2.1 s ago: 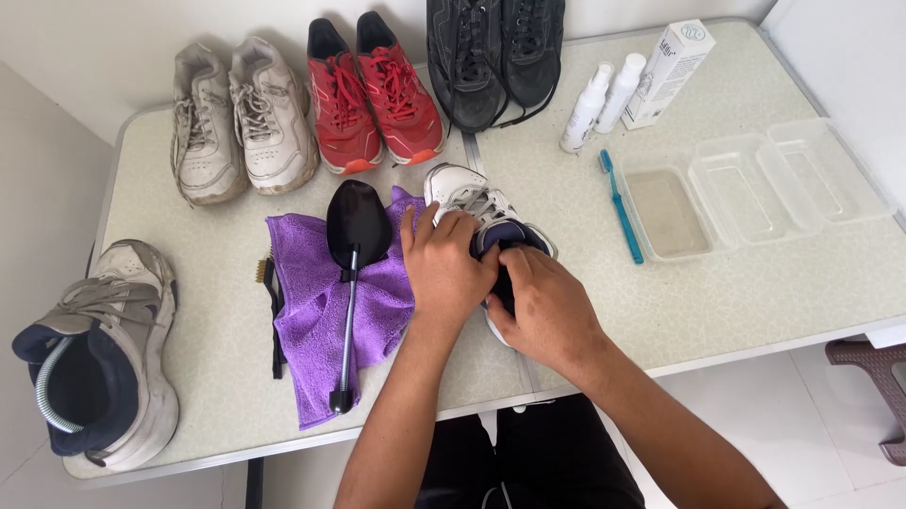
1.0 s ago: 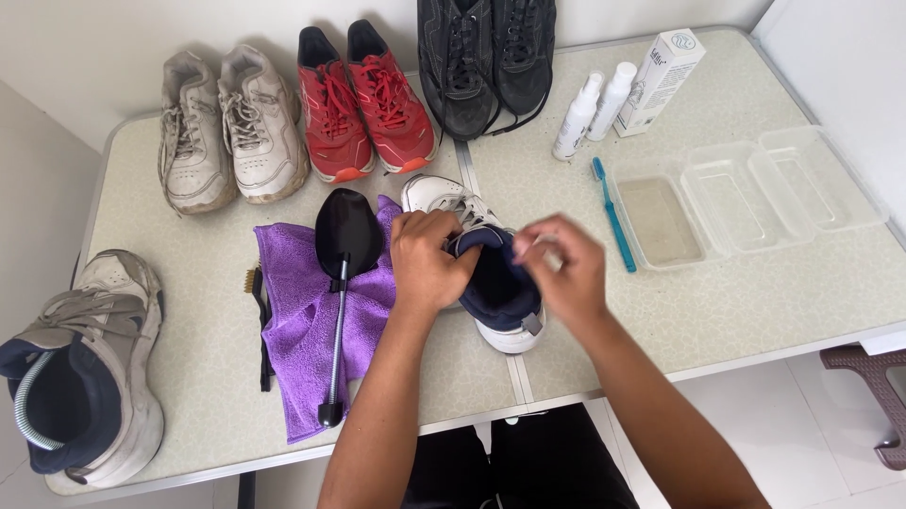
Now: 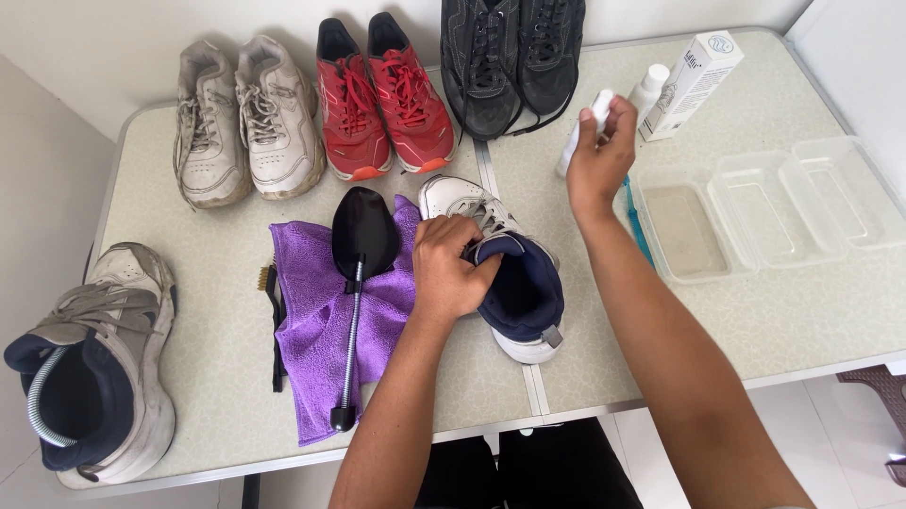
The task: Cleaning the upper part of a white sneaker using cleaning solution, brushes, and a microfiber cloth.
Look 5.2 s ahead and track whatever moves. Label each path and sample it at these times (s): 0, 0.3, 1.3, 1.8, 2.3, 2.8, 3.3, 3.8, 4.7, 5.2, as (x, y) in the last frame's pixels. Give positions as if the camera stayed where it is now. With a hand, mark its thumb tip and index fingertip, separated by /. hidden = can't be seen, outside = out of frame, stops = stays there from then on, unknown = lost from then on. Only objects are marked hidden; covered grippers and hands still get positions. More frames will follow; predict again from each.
white sneaker with navy lining: (495, 262) (499, 261) (499, 263) (498, 263) (497, 263) (496, 263) (497, 263) (498, 262) (497, 262) (484, 243)
white spray bottle: (583, 136) (565, 188) (562, 225) (565, 225) (564, 228) (571, 238) (571, 238) (571, 238) (566, 237) (538, 319)
small clear bottle cap: (604, 100) (587, 148) (573, 202) (577, 203) (581, 204) (601, 202) (604, 173) hidden hidden hidden
left hand: (495, 254)/(477, 251) (498, 255)/(477, 250) (498, 254)/(478, 250) (498, 255)/(478, 252) (496, 256)/(479, 252) (497, 255)/(478, 252) (496, 254)/(478, 250) (496, 255)/(478, 251) (495, 252)/(488, 242) (475, 238)/(472, 235)
right hand: (590, 112)/(607, 99) (580, 161)/(575, 142) (570, 203)/(550, 203) (574, 203)/(556, 206) (583, 209)/(560, 199) (609, 206)/(571, 196) (603, 181)/(611, 157) (562, 207)/(573, 197) (555, 254)/(561, 206) (516, 341)/(509, 286)

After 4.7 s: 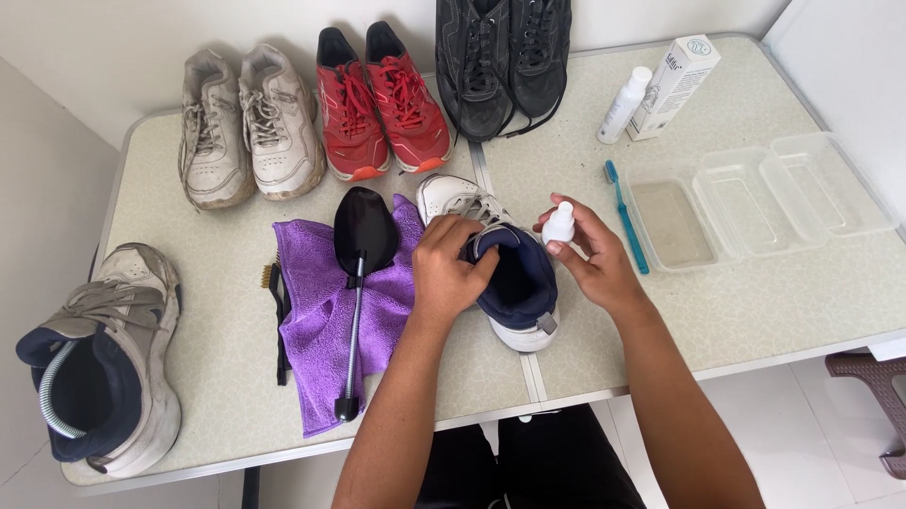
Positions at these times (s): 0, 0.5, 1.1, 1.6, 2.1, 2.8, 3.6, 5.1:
white sneaker with navy lining: (493, 254) (480, 236) (467, 234) (469, 237) (470, 238) (475, 236) (427, 199) (466, 225)
white spray bottle: (558, 229) (532, 304) (568, 287) (545, 316) (549, 324) (573, 309) (574, 347) (560, 154)
left hand: (490, 245)/(483, 234) (471, 231)/(468, 228) (459, 223)/(454, 223) (461, 222)/(452, 220) (462, 222)/(453, 220) (476, 230)/(466, 228) (463, 232)/(452, 242) (472, 229)/(464, 227)
right hand: (548, 246)/(552, 200) (512, 326)/(504, 274) (542, 307)/(553, 260) (531, 312)/(525, 285) (537, 321)/(524, 292) (549, 325)/(552, 268) (562, 336)/(554, 307) (544, 152)/(559, 127)

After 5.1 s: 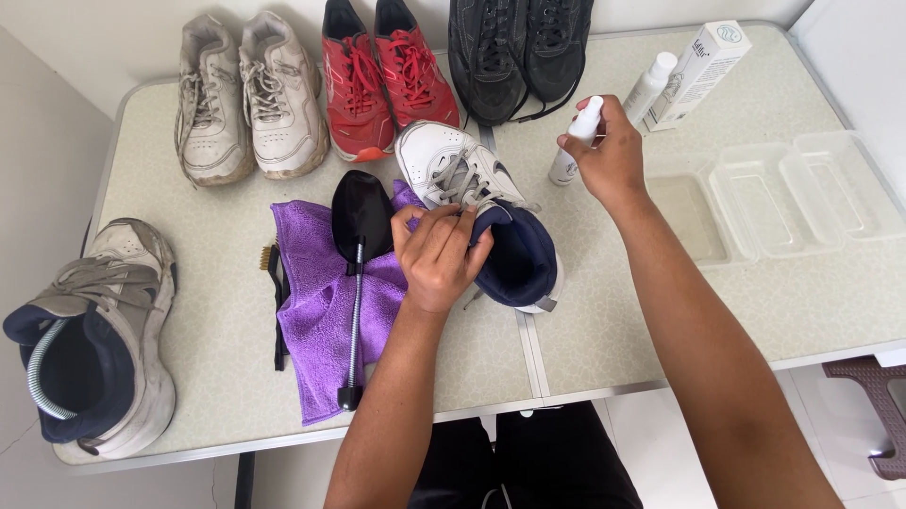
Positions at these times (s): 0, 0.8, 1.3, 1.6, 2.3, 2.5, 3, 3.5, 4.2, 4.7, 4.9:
white spray bottle: (576, 141) (575, 144) (575, 144) (575, 144) (574, 147) (574, 147) (585, 133) (611, 108) stops
small clear bottle cap: hidden hidden hidden (610, 145) (596, 112) (595, 114) (604, 104) (636, 71) stops
right hand: (560, 139)/(578, 112) (576, 204)/(585, 191) (572, 194)/(580, 182) (601, 143)/(610, 133) (585, 120)/(600, 103) (580, 128)/(599, 110) (587, 118)/(611, 95) (614, 89)/(639, 62) (600, 87)/(640, 58) (497, 248)/(495, 202) (503, 229)/(491, 203)

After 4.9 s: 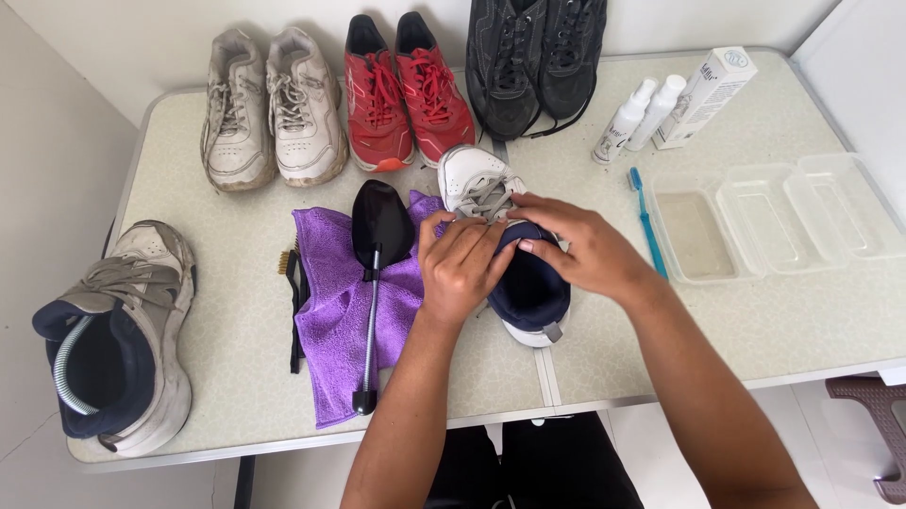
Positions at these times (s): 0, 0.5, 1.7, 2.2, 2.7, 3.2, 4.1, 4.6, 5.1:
white sneaker with navy lining: (504, 238) (516, 233) (485, 216) (498, 215) (479, 187) (448, 190) (390, 212) (395, 207) (433, 209)
black shoe tree with metal spring: (377, 266) (377, 266) (375, 262) (374, 251) (377, 206) (435, 229) (591, 257) (568, 252) (523, 254)
left hand: (514, 237)/(509, 223) (461, 213)/(429, 181) (480, 226)/(415, 182) (498, 246)/(442, 200) (488, 224)/(437, 193) (434, 210)/(433, 186) (355, 217)/(366, 176) (375, 214)/(399, 179) (403, 208)/(423, 181)
right hand: (518, 240)/(507, 214) (584, 225)/(565, 206) (370, 312)/(380, 302) (360, 295)/(377, 285) (409, 251)/(397, 214) (485, 256)/(459, 218) (630, 273)/(591, 231) (603, 268)/(566, 225) (557, 270)/(526, 237)

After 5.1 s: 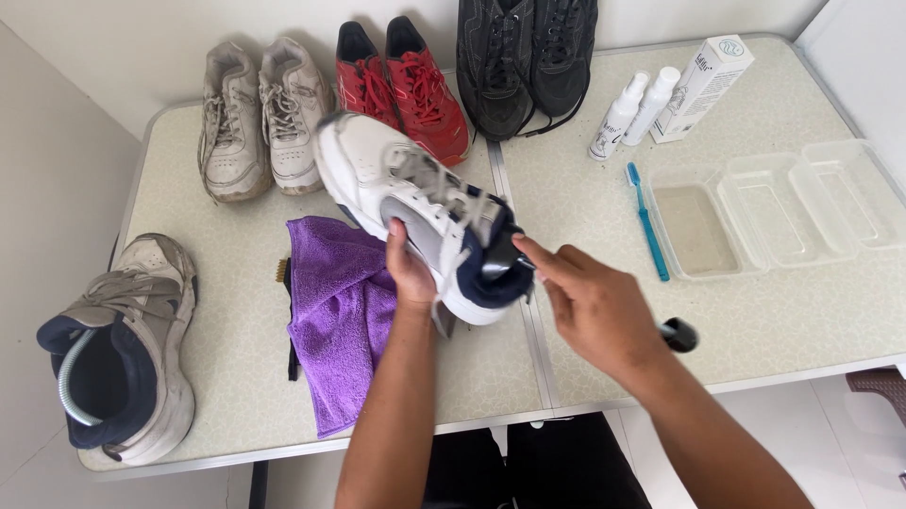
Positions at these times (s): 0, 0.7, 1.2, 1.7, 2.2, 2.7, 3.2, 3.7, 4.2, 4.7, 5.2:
white sneaker with navy lining: (425, 215) (405, 211) (417, 215) (435, 215) (425, 215) (421, 213) (431, 208) (448, 216) (461, 217) (452, 213) (442, 210)
black shoe tree with metal spring: (515, 257) (507, 254) (502, 256) (515, 260) (516, 265) (502, 266) (518, 269) (549, 244) (569, 232) (562, 225) (552, 223)
left hand: (394, 215)/(415, 187) (373, 224)/(393, 189) (403, 222)/(426, 191) (426, 225)/(455, 197) (393, 228)/(427, 195) (395, 226)/(427, 198) (418, 230)/(435, 204) (436, 232)/(450, 205) (450, 249)/(457, 235) (450, 241)/(459, 220) (434, 219)/(442, 193)
right hand: (548, 273)/(515, 240) (546, 277)/(524, 266) (523, 273)/(499, 249) (522, 265)/(506, 250) (542, 291)/(531, 267) (523, 288)/(512, 286) (528, 287)/(521, 298) (566, 242)/(556, 264) (596, 231)/(569, 253) (592, 229)/(561, 249) (527, 278)/(548, 238)

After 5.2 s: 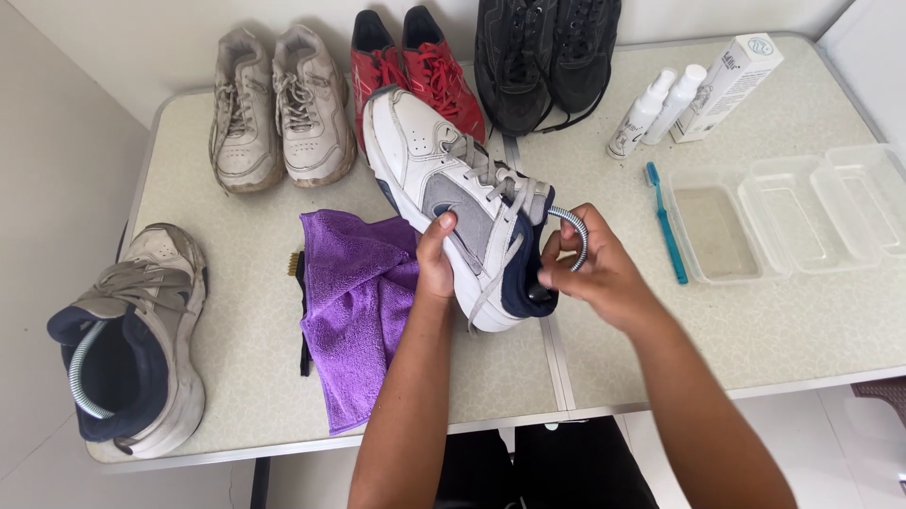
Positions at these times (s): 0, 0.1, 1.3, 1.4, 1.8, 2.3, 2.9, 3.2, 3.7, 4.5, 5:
white sneaker with navy lining: (457, 206) (457, 209) (480, 211) (473, 214) (482, 206) (471, 207) (486, 232) (513, 247) (567, 204) (650, 160) (613, 171)
black shoe tree with metal spring: (572, 222) (570, 224) (575, 240) (574, 230) (581, 230) (580, 255) (520, 336) (524, 363) (517, 319) (519, 232) (486, 241)
left hand: (449, 216)/(457, 189) (459, 209)/(476, 183) (478, 214)/(460, 182) (466, 214)/(455, 190) (463, 207)/(453, 191) (473, 227)/(487, 200) (441, 233)/(531, 211) (476, 229)/(529, 219) (499, 253)/(511, 206) (540, 269)/(530, 262) (543, 261)/(528, 235)
right hand: (544, 277)/(567, 238) (545, 305)/(565, 247) (557, 265)/(553, 247) (545, 272)/(550, 227) (530, 274)/(568, 240) (512, 289)/(578, 250) (549, 286)/(555, 211) (533, 248)/(546, 179) (581, 195)/(617, 164) (644, 178)/(708, 172) (577, 207)/(679, 192)

